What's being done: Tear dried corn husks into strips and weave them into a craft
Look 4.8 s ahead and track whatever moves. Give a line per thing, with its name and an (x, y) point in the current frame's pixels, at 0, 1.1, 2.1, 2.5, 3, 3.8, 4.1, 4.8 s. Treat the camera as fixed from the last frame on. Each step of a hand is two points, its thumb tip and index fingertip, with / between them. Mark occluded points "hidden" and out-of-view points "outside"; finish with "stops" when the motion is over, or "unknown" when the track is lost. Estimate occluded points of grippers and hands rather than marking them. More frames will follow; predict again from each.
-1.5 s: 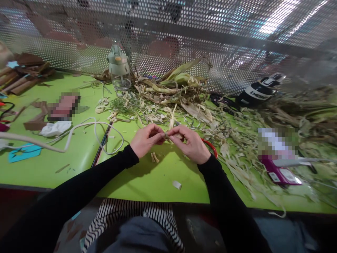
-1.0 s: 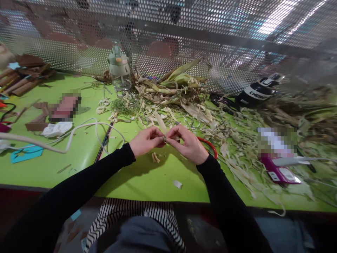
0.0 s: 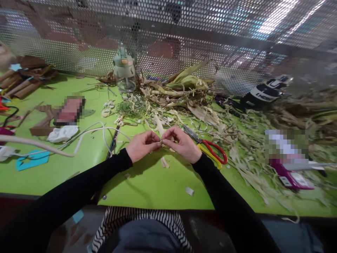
woven corn husk strips: (161, 141) (167, 137) (163, 142) (166, 142) (160, 136) (164, 138) (158, 133) (159, 135)
left hand: (163, 145)/(157, 141) (160, 142)/(155, 141) (166, 144)/(163, 141) (170, 146)/(165, 145) (166, 139)/(157, 139) (166, 139)/(163, 144) (162, 134)/(164, 131) (163, 138)/(165, 136)
right hand: (163, 140)/(165, 137) (165, 139)/(167, 136) (166, 139)/(166, 141) (170, 137)/(172, 136) (163, 147)/(166, 153) (169, 135)/(170, 137) (156, 146)/(164, 154) (171, 138)/(169, 141)

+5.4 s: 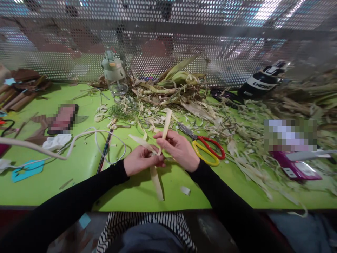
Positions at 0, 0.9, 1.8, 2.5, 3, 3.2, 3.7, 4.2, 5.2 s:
woven corn husk strips: (160, 152) (166, 158) (151, 140) (148, 134) (151, 139) (152, 140) (149, 138) (152, 140) (158, 145)
left hand: (166, 157)/(163, 160) (167, 155)/(176, 169) (153, 138)/(158, 143) (150, 136)/(157, 132) (153, 143)/(158, 145) (152, 140)/(159, 144) (154, 138)/(155, 139) (158, 142)/(157, 142) (159, 142)/(156, 145)
right hand: (156, 141)/(154, 141) (153, 142)/(151, 147) (157, 141)/(162, 150) (148, 149)/(156, 149) (153, 151)/(163, 163) (149, 157)/(159, 167) (158, 142)/(160, 149) (165, 141)/(165, 148) (158, 148)/(157, 143)

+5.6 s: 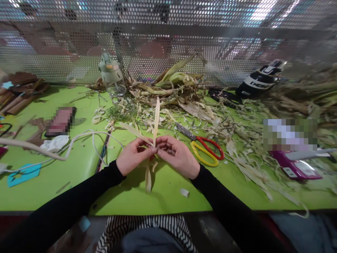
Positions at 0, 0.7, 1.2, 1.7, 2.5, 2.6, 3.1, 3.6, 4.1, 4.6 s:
woven corn husk strips: (154, 146) (156, 148) (156, 150) (157, 152) (158, 158) (158, 158) (155, 145) (152, 143) (149, 139) (152, 144)
left hand: (157, 148)/(153, 143) (158, 152)/(156, 150) (159, 152)/(156, 153) (162, 152)/(161, 156) (167, 162)/(164, 172) (167, 164)/(164, 175) (155, 143)/(160, 145) (155, 143)/(156, 144) (151, 138)/(153, 137) (156, 144)/(153, 142)
right hand: (157, 150)/(155, 144) (155, 144)/(156, 144) (159, 142)/(160, 144) (156, 148)/(155, 144) (155, 148)/(159, 155) (155, 148)/(159, 155) (162, 143)/(167, 148) (160, 146)/(163, 154) (153, 151)/(158, 151) (153, 151)/(153, 152)

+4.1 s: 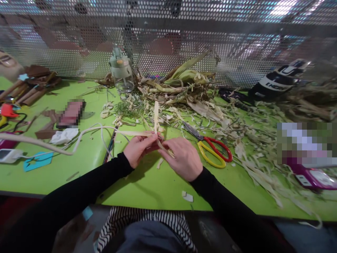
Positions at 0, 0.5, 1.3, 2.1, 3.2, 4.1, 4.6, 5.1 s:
woven corn husk strips: (156, 136) (160, 141) (160, 140) (154, 134) (162, 142) (162, 145) (159, 147) (165, 154)
left hand: (159, 135)/(161, 135) (164, 142)/(161, 140) (165, 143)/(161, 141) (158, 134)/(154, 133) (164, 140)/(159, 143) (166, 141)/(163, 149) (168, 154)/(164, 154) (168, 154)/(163, 167)
right hand: (160, 148)/(165, 148) (160, 148)/(160, 149) (163, 146)/(163, 148) (165, 143)/(165, 139) (165, 143)/(165, 144) (165, 146)/(162, 143) (163, 148)/(158, 145) (165, 144)/(159, 142)

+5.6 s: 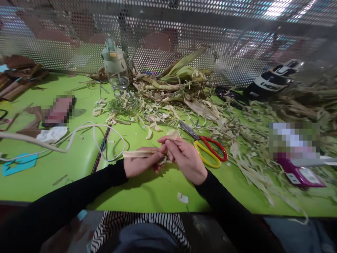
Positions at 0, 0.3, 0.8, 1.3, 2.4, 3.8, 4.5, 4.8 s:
woven corn husk strips: (164, 155) (164, 157) (162, 152) (162, 155) (164, 159) (162, 154) (154, 137) (153, 137)
left hand: (168, 152)/(163, 163) (169, 153)/(165, 163) (167, 156)/(161, 161) (161, 161)/(164, 159) (168, 167)/(166, 164) (165, 158)/(164, 154) (160, 142)/(155, 138) (159, 140)/(156, 136)
right hand: (166, 142)/(156, 142) (165, 144)/(158, 146) (161, 156)/(157, 155) (162, 160)/(159, 159) (167, 159)/(167, 161) (166, 155)/(164, 152) (159, 152)/(161, 150) (156, 147)/(155, 153)

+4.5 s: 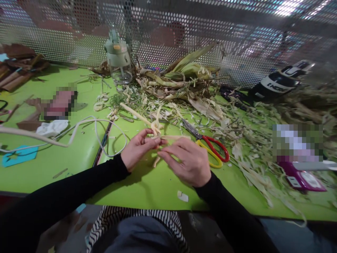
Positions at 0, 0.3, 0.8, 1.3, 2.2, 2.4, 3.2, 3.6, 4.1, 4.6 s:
woven corn husk strips: (156, 134) (155, 134) (155, 131) (158, 138) (163, 145) (161, 150) (163, 156) (168, 158) (158, 139) (160, 143)
left hand: (162, 139)/(156, 135) (162, 137)/(158, 133) (158, 132)/(156, 127) (161, 139)/(160, 137) (166, 149)/(162, 155) (165, 151)/(162, 158) (176, 163)/(173, 172) (173, 152)/(177, 161) (157, 134)/(166, 132) (162, 144)/(161, 149)
right hand: (161, 150)/(162, 147) (158, 145)/(157, 150) (151, 169)/(158, 177) (162, 142)/(165, 144) (167, 139)/(164, 145) (171, 135)/(168, 136) (159, 150)/(159, 150) (172, 135)/(170, 127) (156, 148)/(158, 148) (162, 146)/(166, 158)

